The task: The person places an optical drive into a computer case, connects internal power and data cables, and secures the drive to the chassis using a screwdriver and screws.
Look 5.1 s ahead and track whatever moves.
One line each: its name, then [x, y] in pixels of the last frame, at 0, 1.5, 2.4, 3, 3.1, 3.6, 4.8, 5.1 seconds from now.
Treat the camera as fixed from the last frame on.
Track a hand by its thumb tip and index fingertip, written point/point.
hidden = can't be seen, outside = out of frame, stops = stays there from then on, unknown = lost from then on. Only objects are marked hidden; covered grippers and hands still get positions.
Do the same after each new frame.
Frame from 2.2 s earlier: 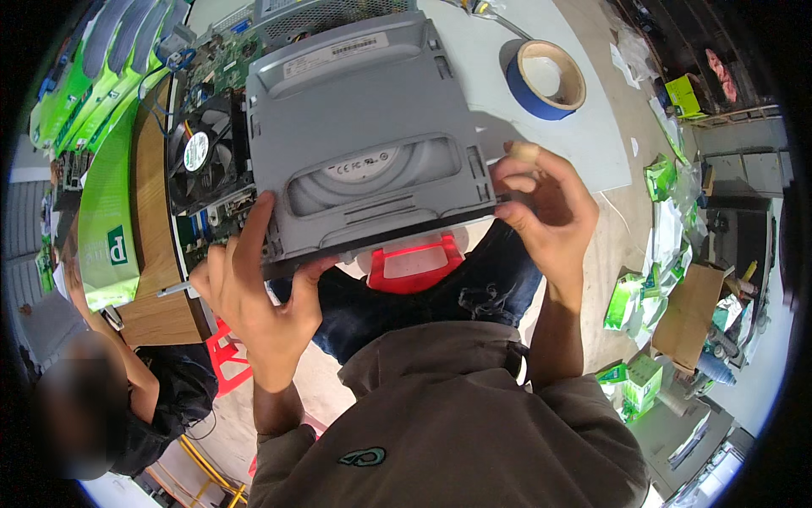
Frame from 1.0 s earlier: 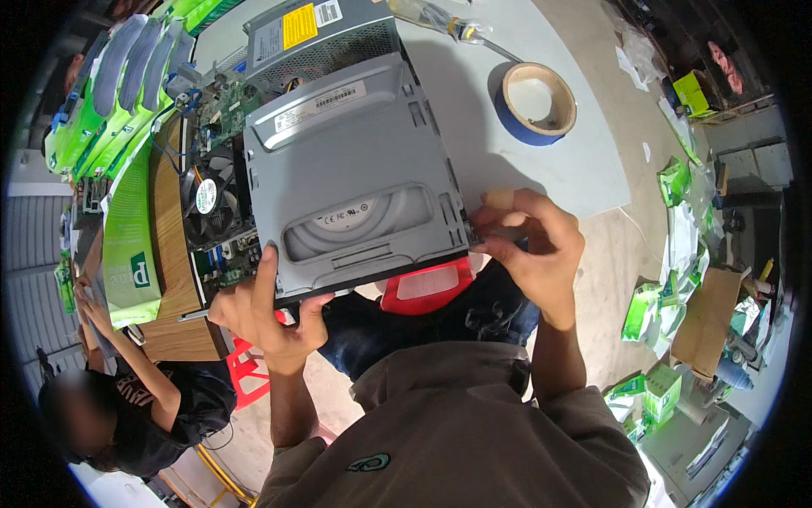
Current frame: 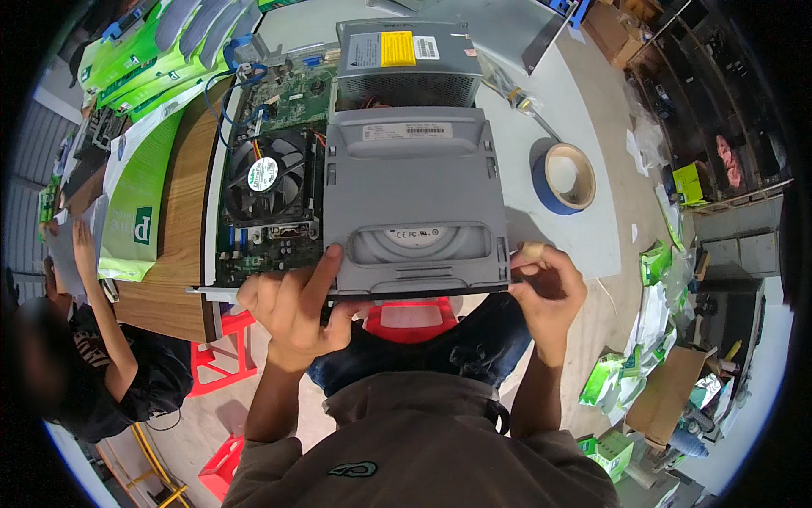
screwdriver with plastic-wrapped handle: [520, 102] [520, 102] [520, 102] [520, 102] [520, 102] [520, 102] [692, 171] [673, 192]
left hand: [358, 297]/[331, 248] [329, 297]/[337, 248] [344, 304]/[339, 250] [476, 212]/[447, 125] [471, 219]/[446, 135] [465, 224]/[444, 134] [461, 237]/[438, 145] [457, 246]/[432, 149]
right hand: [501, 283]/[525, 247] [536, 266]/[564, 205] [368, 226]/[348, 134] [555, 180]/[552, 156] [546, 185]/[540, 166] [509, 201]/[504, 181] [697, 160]/[722, 124] [678, 188]/[710, 148]

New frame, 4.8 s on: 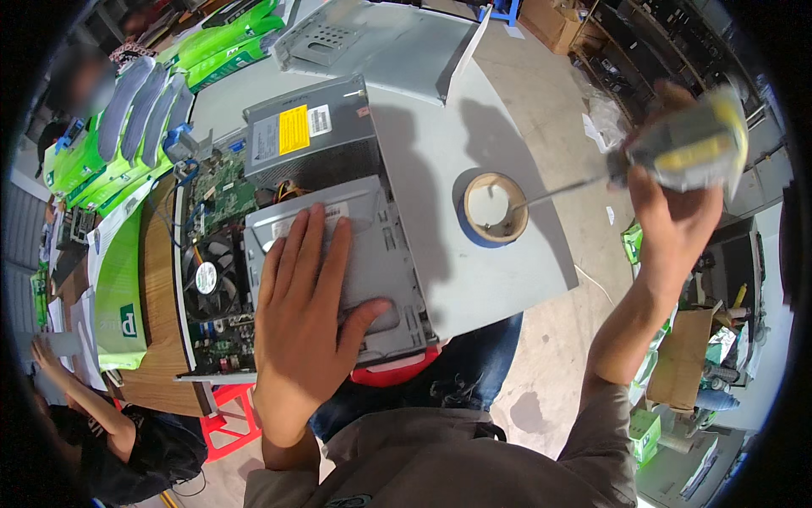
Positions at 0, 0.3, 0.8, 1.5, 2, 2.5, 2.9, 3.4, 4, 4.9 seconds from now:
screwdriver with plastic-wrapped handle: [628, 168] [612, 194] [614, 200] [654, 280] [605, 361] [418, 463] [455, 463] [487, 467] [499, 465] [501, 474]
small silver screw: hidden hidden [486, 216] [460, 276] [369, 347] [282, 406] [307, 403] [358, 391] [378, 388] [399, 399]
left hand: [380, 305]/[338, 226] [379, 313]/[334, 229] [381, 317]/[336, 230] [426, 363]/[402, 296] [382, 402]/[371, 386] [259, 415]/[282, 401] [279, 414]/[296, 404] [328, 398]/[349, 382] [345, 393]/[375, 379] [364, 408]/[396, 391]
right hand: [627, 160]/[656, 101] [613, 194]/[649, 132] [631, 199]/[670, 140] [693, 307]/[724, 244] [623, 401]/[668, 321] [437, 499]/[420, 495] [465, 498]/[450, 492] [498, 506]/[479, 487] [529, 505]/[500, 492] [531, 491]/[505, 492]

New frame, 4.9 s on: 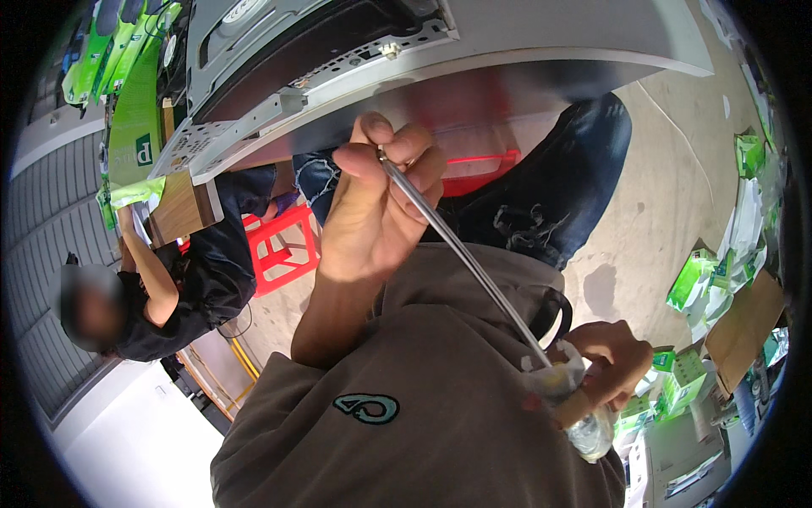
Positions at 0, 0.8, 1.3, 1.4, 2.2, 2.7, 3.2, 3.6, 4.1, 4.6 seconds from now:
screwdriver with plastic-wrapped handle: [548, 368] [529, 328] [538, 333] [540, 332] [516, 330] [501, 298] [478, 301] [477, 301] [484, 307] [509, 287]
small silver screw: [381, 154] [401, 119] [402, 131] [405, 136] [415, 156] [413, 103] [389, 72] [392, 62] [393, 55] [403, 26]
left hand: [310, 162]/[374, 136] [324, 129]/[386, 102] [327, 155]/[390, 107] [345, 167]/[399, 115] [373, 153]/[422, 118] [379, 93]/[445, 75] [367, 67]/[428, 47] [367, 61]/[428, 38] [379, 59]/[437, 29] [393, 61]/[442, 29]
right hand: [575, 422]/[538, 407] [549, 385]/[523, 367] [556, 384]/[535, 369] [562, 384]/[540, 370] [532, 381]/[508, 362] [506, 356]/[490, 328] [497, 355]/[468, 333] [498, 353]/[468, 336] [507, 360]/[478, 343] [538, 337]/[511, 316]

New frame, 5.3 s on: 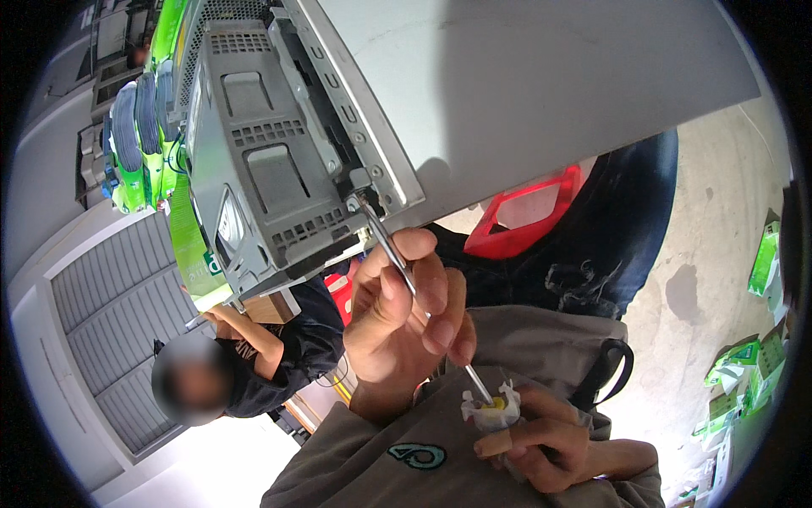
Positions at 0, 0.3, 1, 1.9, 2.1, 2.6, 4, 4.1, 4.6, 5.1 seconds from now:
screwdriver with plastic-wrapped handle: [490, 401] [487, 401] [500, 402] [494, 406] [482, 411] [475, 418] [498, 404] [499, 409] [520, 388] [531, 389]
small silver screw: [359, 197] [372, 203] [426, 219] [411, 232] [373, 217] [361, 212] [410, 193] [412, 197] [423, 178] [460, 193]
left hand: [356, 278]/[409, 217] [393, 293]/[414, 243] [394, 277]/[452, 260] [396, 318]/[429, 269] [388, 297]/[415, 257] [352, 285]/[412, 254] [379, 269]/[460, 218] [406, 297]/[477, 237] [421, 291]/[480, 238] [436, 315]/[486, 258]
right hand: [512, 444]/[480, 444] [508, 450]/[478, 443] [509, 461]/[495, 445] [482, 450]/[498, 407] [478, 453]/[493, 412] [477, 468]/[493, 425] [471, 450]/[515, 386] [490, 460]/[505, 384] [490, 434]/[542, 382] [490, 440]/[560, 395]

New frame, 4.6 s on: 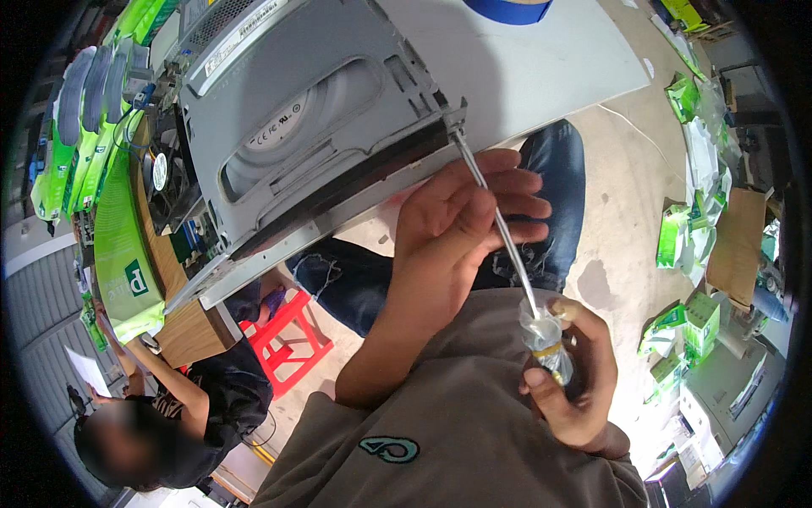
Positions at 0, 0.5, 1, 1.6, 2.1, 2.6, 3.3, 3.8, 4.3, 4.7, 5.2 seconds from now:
screwdriver with plastic-wrapped handle: [537, 317] [538, 326] [548, 341] [548, 356] [545, 319] [534, 300] [520, 303] [523, 307] [525, 306] [543, 302] [536, 301]
small silver screw: [454, 130] [463, 155] hidden hidden [455, 130] [454, 119] [456, 117] [448, 117] stops
left hand: [487, 193]/[504, 168] [495, 219]/[505, 187] [514, 255]/[521, 231] [515, 262]/[523, 242] [501, 211]/[513, 190] [495, 184]/[490, 162] [472, 199]/[482, 160] [486, 212]/[487, 159] [488, 210]/[486, 163] [498, 224]/[491, 164] [482, 211]/[497, 167]
right hand: [525, 377]/[553, 303] [518, 393]/[567, 317] [560, 383]/[555, 315] [556, 373]/[547, 324] [532, 376]/[567, 323] [527, 379]/[585, 285] [506, 393]/[568, 309] [507, 395]/[561, 316] [506, 396]/[574, 293] [552, 395]/[581, 287] [578, 395]/[573, 289]

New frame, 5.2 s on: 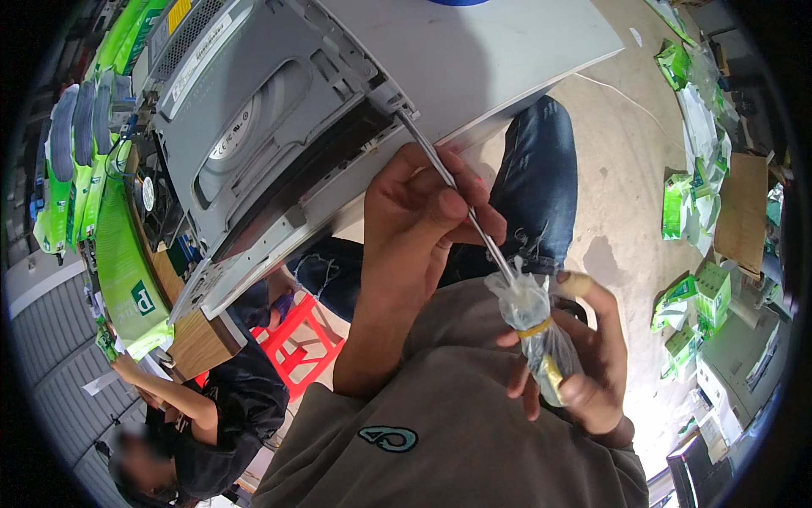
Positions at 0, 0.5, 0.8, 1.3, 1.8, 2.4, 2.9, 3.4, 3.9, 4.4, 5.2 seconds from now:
screwdriver with plastic-wrapped handle: [516, 287] [525, 290] [529, 289] [512, 284] [503, 286] [517, 273] [509, 266] [503, 278] [514, 274] [505, 274] [594, 229]
left hand: [439, 202]/[457, 155] [449, 189]/[462, 151] [441, 180]/[468, 152] [439, 192]/[461, 154] [428, 189]/[462, 169] [169, 251]/[191, 160] outside/[241, 2] outside/[249, 4] outside outside [207, 91]/[182, 53]
right hand: [563, 384]/[558, 272] [567, 382]/[553, 271] [558, 394]/[540, 277] [521, 385]/[520, 280] [502, 367]/[541, 269] [521, 351]/[555, 253] [521, 331]/[530, 254] [513, 335]/[505, 254] [545, 314]/[505, 241] [554, 303]/[496, 241] [550, 296]/[571, 204]

